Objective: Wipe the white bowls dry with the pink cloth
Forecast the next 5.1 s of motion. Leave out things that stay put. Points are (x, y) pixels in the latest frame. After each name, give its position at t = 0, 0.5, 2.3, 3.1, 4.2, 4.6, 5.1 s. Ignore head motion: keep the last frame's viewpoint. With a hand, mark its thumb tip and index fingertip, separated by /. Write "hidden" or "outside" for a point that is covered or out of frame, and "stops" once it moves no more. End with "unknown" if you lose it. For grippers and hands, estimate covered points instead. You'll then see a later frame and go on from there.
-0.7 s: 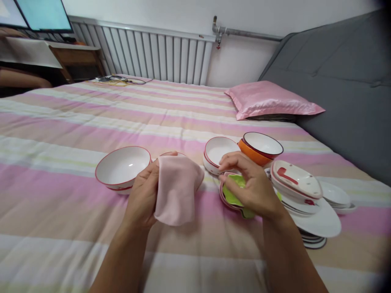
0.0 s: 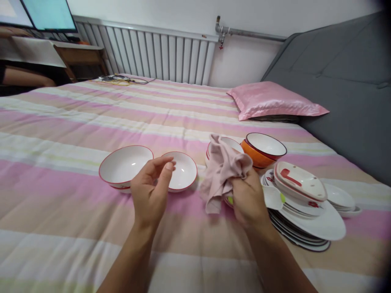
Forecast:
pink cloth: (222, 173) (185, 175) (179, 203) (189, 187) (215, 174) (200, 184) (208, 187)
small white bowl with red rim and print: (179, 172) (179, 172) (190, 178) (186, 172) (192, 181) (190, 184) (193, 186)
right hand: (225, 173)/(223, 149) (182, 196)/(197, 158) (177, 208)/(172, 185) (191, 199)/(182, 180) (218, 170)/(210, 149) (209, 197)/(192, 166) (209, 176)/(210, 158)

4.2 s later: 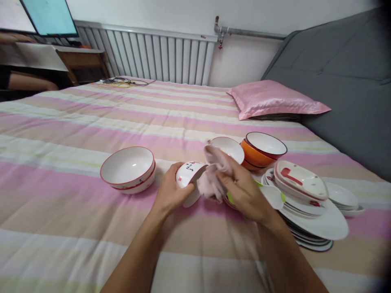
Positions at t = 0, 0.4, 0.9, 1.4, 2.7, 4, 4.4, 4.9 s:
pink cloth: (213, 173) (198, 184) (207, 187) (228, 244) (192, 189) (198, 175) (187, 186) (198, 176)
small white bowl with red rim and print: (191, 181) (189, 184) (192, 186) (198, 183) (194, 192) (186, 186) (190, 198) (191, 192)
left hand: (191, 184)/(187, 166) (193, 192)/(194, 169) (198, 196)/(197, 170) (193, 200)/(197, 169) (198, 202)/(196, 162) (195, 198)/(188, 166) (199, 203)/(203, 177) (183, 204)/(191, 174)
right hand: (216, 170)/(208, 149) (208, 197)/(191, 166) (208, 176)/(209, 158) (234, 232)/(220, 237) (202, 186)/(181, 174) (210, 184)/(194, 164) (194, 184)/(181, 177) (208, 184)/(192, 167)

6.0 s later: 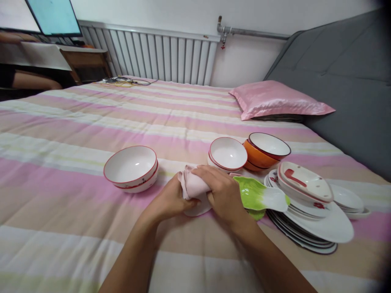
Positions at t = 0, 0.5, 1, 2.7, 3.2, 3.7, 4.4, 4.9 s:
pink cloth: (194, 184) (206, 174) (193, 187) (191, 192) (190, 200) (198, 181) (202, 178) (192, 196)
small white bowl with red rim and print: (196, 199) (197, 192) (193, 194) (192, 177) hidden hidden (194, 182) (196, 181)
left hand: (198, 202)/(199, 180) (197, 200)/(199, 174) (206, 206)/(203, 175) (186, 166)/(187, 176) unknown
right hand: (213, 186)/(192, 171) (215, 183)/(203, 168) (210, 182)/(193, 169) (197, 193)/(190, 176) (202, 199)/(182, 200) (212, 183)/(197, 174) (201, 176)/(201, 172) (197, 192)/(183, 192)

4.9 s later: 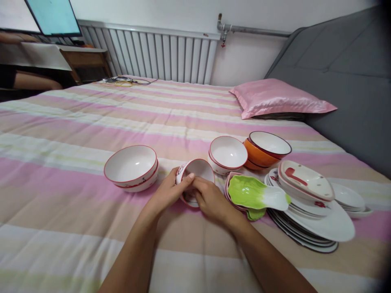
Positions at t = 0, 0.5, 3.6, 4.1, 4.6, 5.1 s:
pink cloth: (192, 195) (196, 187) (187, 204) (183, 200) (190, 199) (200, 187)
small white bowl with red rim and print: (195, 180) (195, 180) hidden (195, 178) (193, 176) (193, 172)
right hand: (197, 191)/(183, 191) (194, 191)/(195, 197) (182, 218)/(180, 187) (178, 206)/(176, 191) (195, 203)/(187, 197) (187, 188)/(187, 175)

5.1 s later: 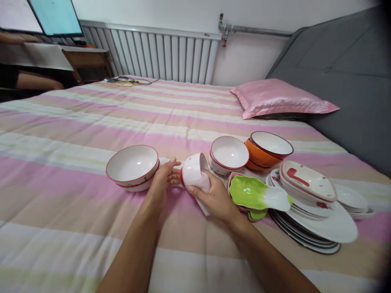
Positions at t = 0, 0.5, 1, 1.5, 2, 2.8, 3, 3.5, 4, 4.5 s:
pink cloth: (201, 187) (193, 198) (195, 198) (195, 200) (192, 199) (207, 184) (203, 184) (193, 190) (198, 181) (214, 175)
left hand: (175, 157)/(181, 164) (188, 167)/(185, 167) (186, 165)/(183, 170) (184, 164)/(182, 171) (183, 165)/(182, 170) (173, 158)/(180, 160) (174, 158)/(181, 160) (192, 172)/(183, 162) (187, 166)/(179, 161) (190, 170)/(184, 163)
right hand: (188, 188)/(189, 175) (188, 208)/(187, 193) (188, 217)/(189, 186) (192, 208)/(190, 192) (202, 204)/(190, 203) (198, 179)/(196, 171) (195, 181)/(195, 172) (189, 198)/(188, 185) (190, 187)/(190, 178) (207, 166)/(203, 161)

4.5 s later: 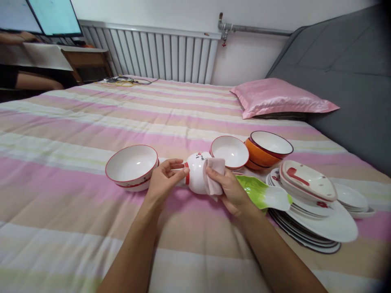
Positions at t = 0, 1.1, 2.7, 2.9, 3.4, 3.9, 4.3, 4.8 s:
left hand: (190, 169)/(184, 163) (196, 180)/(187, 160) (197, 179)/(188, 170) (195, 175)/(188, 169) (192, 168)/(189, 170) (190, 168)/(189, 170) (192, 171)/(184, 165) (191, 183)/(187, 162)
right hand: (206, 166)/(203, 161) (197, 185)/(195, 170) (216, 162)/(214, 165) (214, 163)/(211, 165) (207, 167)/(207, 165) (204, 169)/(206, 159) (200, 174)/(206, 167) (202, 174)/(207, 166)

